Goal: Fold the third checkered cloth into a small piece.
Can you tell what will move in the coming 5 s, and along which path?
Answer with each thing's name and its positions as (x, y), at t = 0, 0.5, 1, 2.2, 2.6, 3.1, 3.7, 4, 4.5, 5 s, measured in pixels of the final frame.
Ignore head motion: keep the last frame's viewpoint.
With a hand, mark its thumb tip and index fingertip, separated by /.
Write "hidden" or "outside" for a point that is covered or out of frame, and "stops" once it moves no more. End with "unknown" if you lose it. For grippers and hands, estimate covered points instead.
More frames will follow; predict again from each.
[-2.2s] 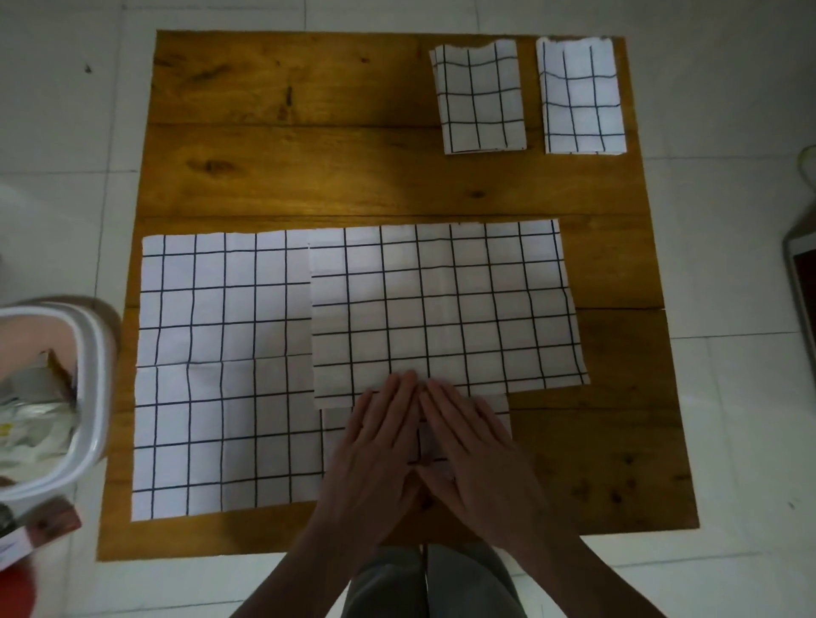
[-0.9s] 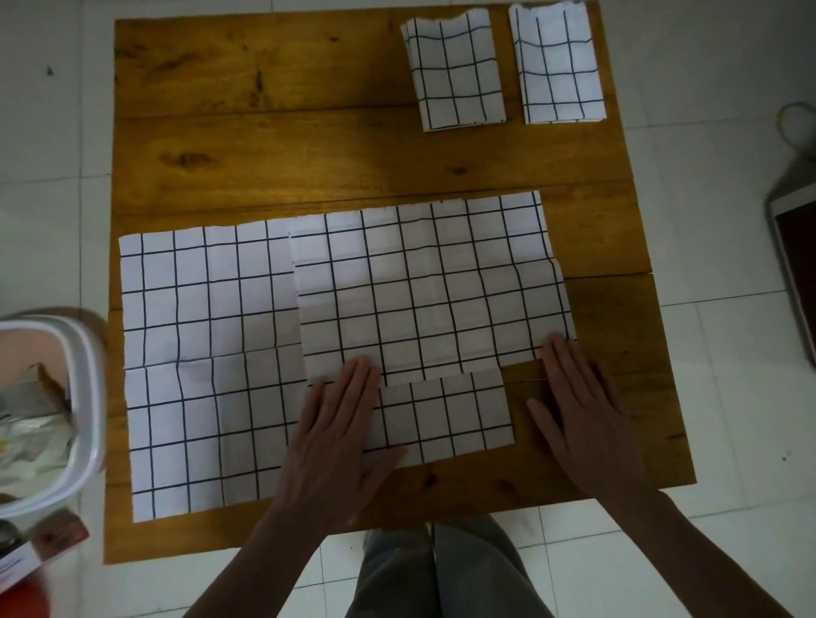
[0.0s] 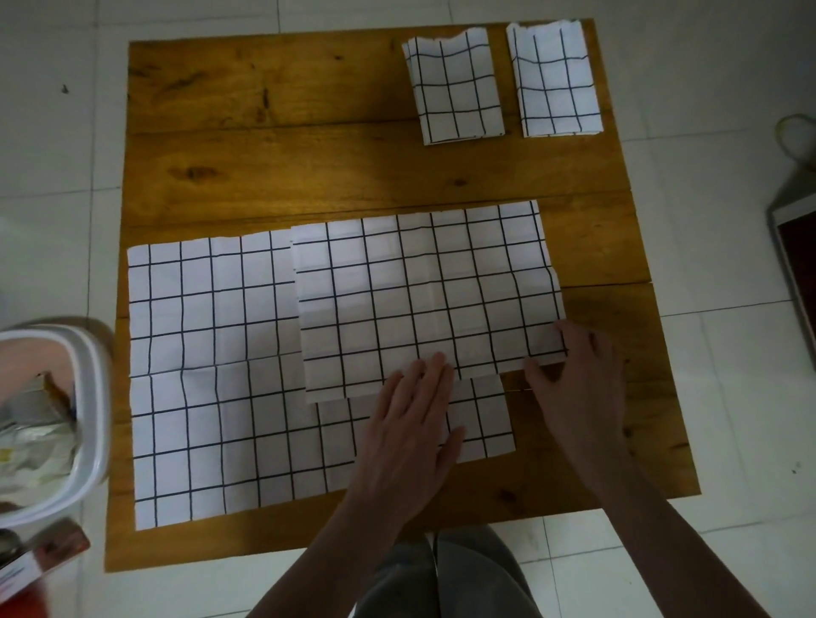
white checkered cloth: (426, 297) (434, 298) (481, 306) (406, 314) (407, 315) (406, 315) (429, 298) (435, 299) stops
left hand: (459, 424)/(441, 368) (459, 425)/(439, 370) (494, 405)/(473, 350) (375, 405)/(345, 354) (341, 416)/(348, 369) (378, 424)/(373, 390) (424, 435)/(421, 386) (414, 419)/(390, 370) (403, 404)/(378, 350) (424, 413)/(406, 366)
right hand: (525, 361)/(554, 330) (528, 349)/(564, 326) (577, 351)/(604, 330) (372, 396)/(369, 348) (378, 396)/(378, 351) (438, 370)/(423, 340) (440, 377)/(443, 340) (450, 372)/(456, 333) (451, 387)/(464, 341) (424, 412)/(428, 357)

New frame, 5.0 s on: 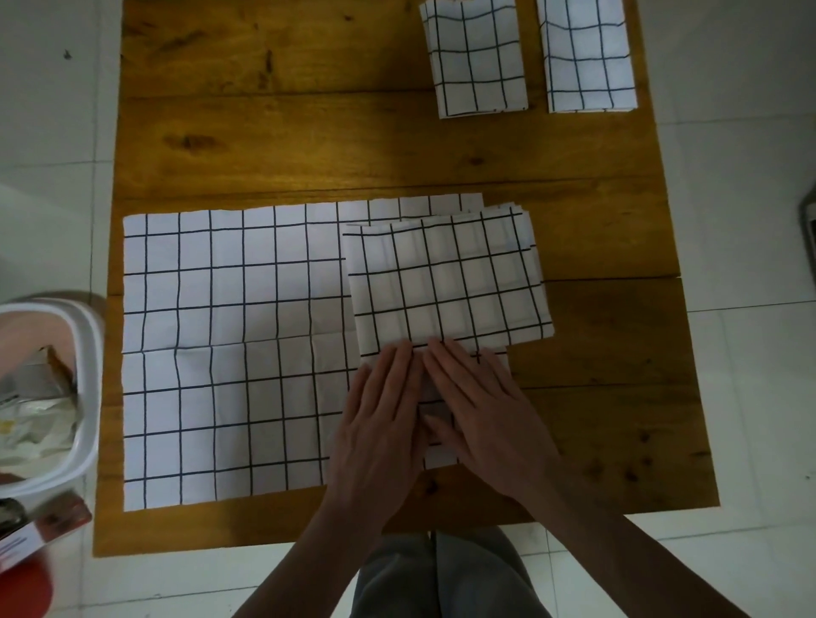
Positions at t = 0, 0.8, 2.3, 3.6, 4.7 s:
white checkered cloth: (446, 283) (446, 286) (463, 304) (421, 306) (420, 322)
left hand: (428, 409)/(411, 358) (420, 411)/(403, 356) (479, 402)/(449, 347) (418, 391)/(373, 343) (425, 425)/(434, 378)
right hand: (428, 407)/(435, 349) (506, 387)/(526, 338) (529, 332)/(566, 311) (423, 376)/(424, 332) (479, 337)/(454, 322)

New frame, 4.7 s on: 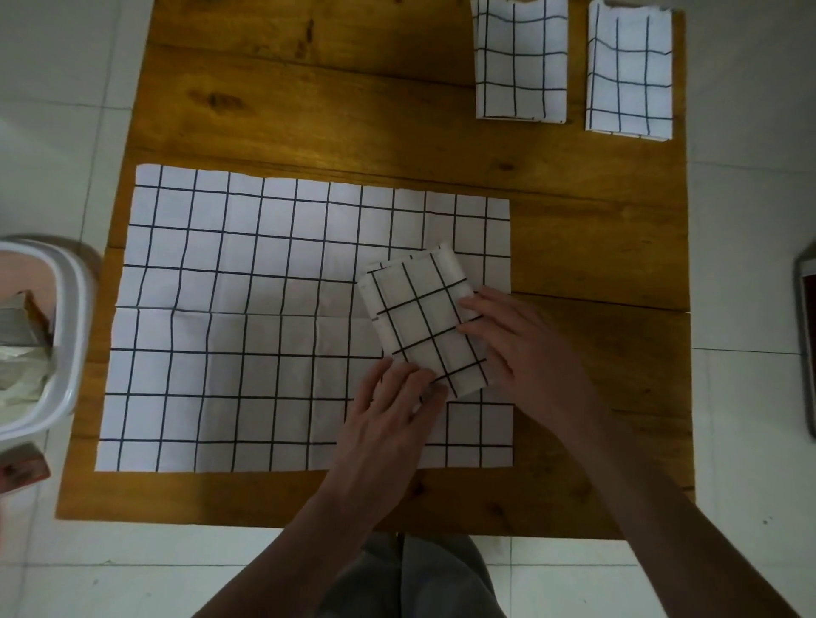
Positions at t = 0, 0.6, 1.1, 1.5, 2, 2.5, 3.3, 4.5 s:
white checkered cloth: (428, 321) (459, 311) (459, 300) (459, 301) (456, 304) (454, 304) (469, 316) (573, 351)
left hand: (418, 425)/(435, 379) (405, 373)/(391, 316) (428, 409)/(413, 357) (425, 411)/(412, 358) (439, 421)/(413, 355) (428, 368)/(404, 321) (407, 349)/(414, 296) (460, 338)/(480, 362)
right hand: (487, 344)/(462, 325) (466, 387)/(466, 344) (435, 403)/(438, 350) (438, 414)/(448, 352) (498, 395)/(516, 340) (509, 371)/(512, 337) (464, 301)/(467, 238) (625, 317)/(633, 273)

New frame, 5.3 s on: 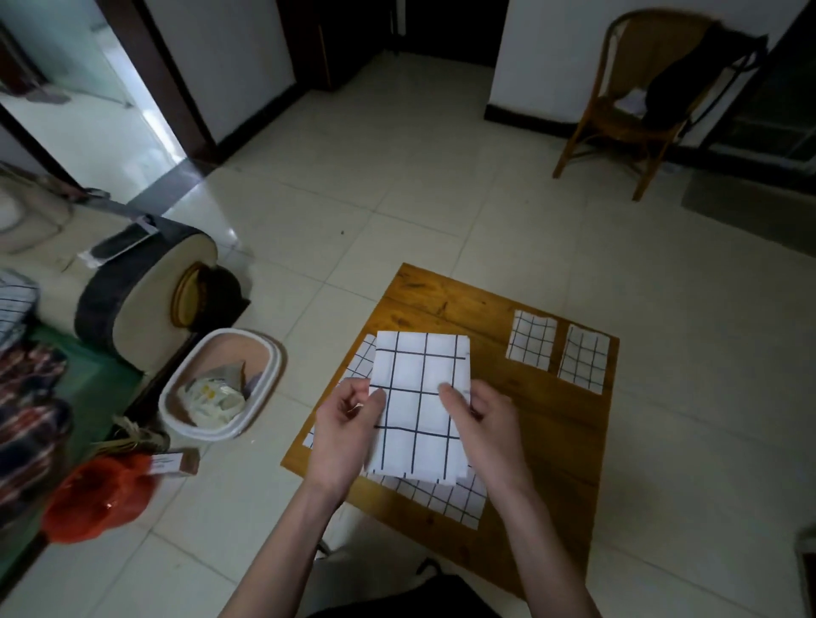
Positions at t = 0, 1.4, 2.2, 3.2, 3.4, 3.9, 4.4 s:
white checkered cloth: (420, 405) (160, 282) (265, 168) (384, 92) (416, 92) (488, 91) (548, 103)
left hand: (382, 386)/(381, 401) (102, 257)/(103, 277) (231, 145)/(230, 150) (369, 67)/(371, 67) (405, 67)/(406, 65) (487, 64)/(488, 62) (559, 80)/(560, 80)
right hand: (442, 390)/(447, 410) (159, 258)/(170, 281) (266, 143)/(275, 164) (390, 72)/(389, 76) (424, 73)/(423, 75) (496, 78)/(496, 79) (557, 87)/(558, 91)

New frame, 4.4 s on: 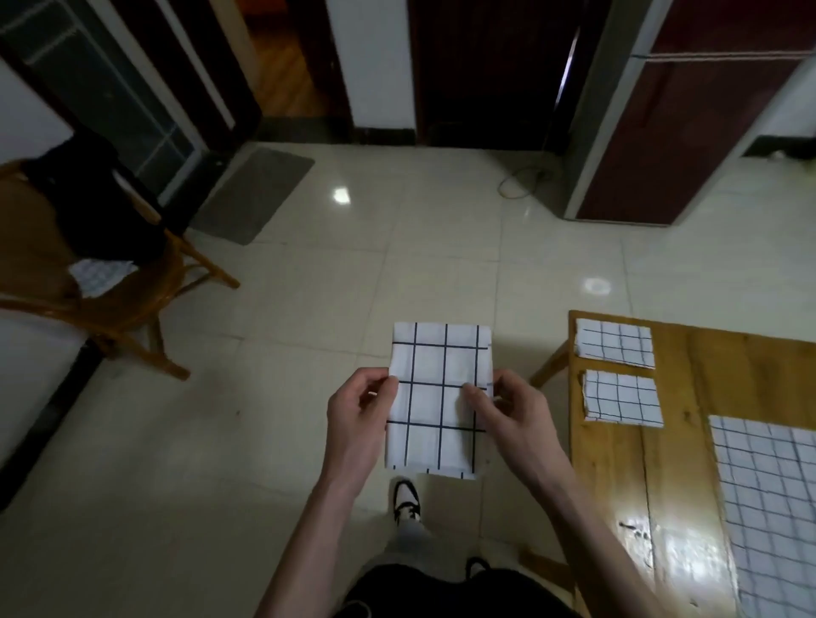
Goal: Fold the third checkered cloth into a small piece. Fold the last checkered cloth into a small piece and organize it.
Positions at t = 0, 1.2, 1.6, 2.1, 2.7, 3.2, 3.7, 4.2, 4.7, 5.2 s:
white checkered cloth: (439, 399) (658, 385) (682, 425) (652, 457) (630, 468) stops
left hand: (392, 380)/(397, 378) (639, 344)/(649, 339) (677, 383)/(684, 382) (649, 419)/(657, 421) (631, 435)/(638, 435) (655, 433)/(660, 432) (746, 450)/(765, 442) outside outside outside
right hand: (472, 384)/(466, 382) (689, 398)/(701, 394) (711, 447)/(715, 446) (669, 472)/(674, 472) (643, 484)/(649, 485) (661, 491)/(680, 511) (779, 509)/outside outside outside outside

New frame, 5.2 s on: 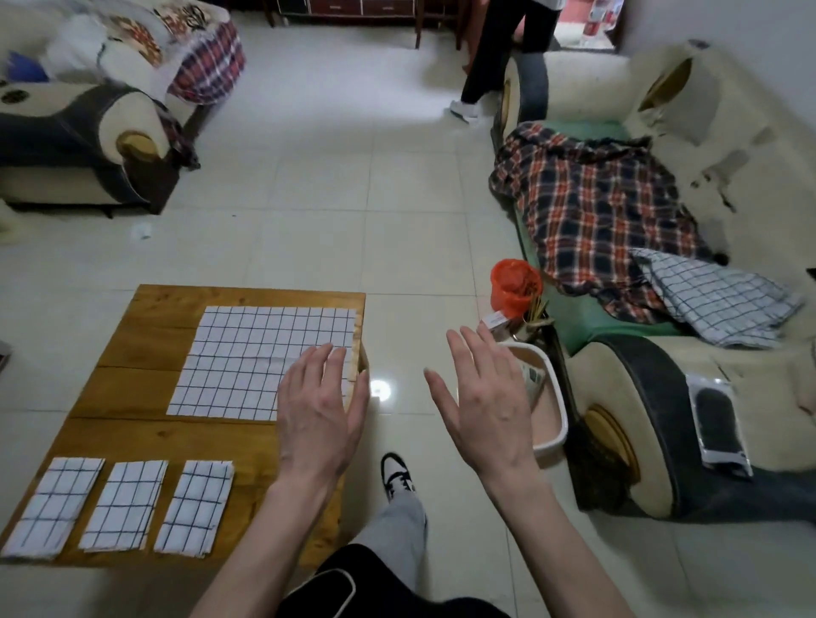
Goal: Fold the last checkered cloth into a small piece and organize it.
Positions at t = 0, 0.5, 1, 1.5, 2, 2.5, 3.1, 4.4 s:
white checkered cloth: (261, 359) (261, 359) (261, 359) (261, 359) (261, 359) (261, 359) (272, 358) (218, 342)
left hand: (360, 375)/(336, 354) (308, 280)/(287, 280) (252, 276)/(230, 280) (247, 281)/(226, 295) (254, 344)/(242, 358) (268, 373)/(256, 376) (272, 385)/(264, 386) (242, 402)/(229, 384)
right hand: (434, 368)/(458, 335) (364, 261)/(374, 235) (278, 234)/(276, 213) (258, 240)/(243, 231) (265, 302)/(248, 296) (279, 340)/(261, 336) (280, 338)/(274, 340) (264, 299)/(247, 303)

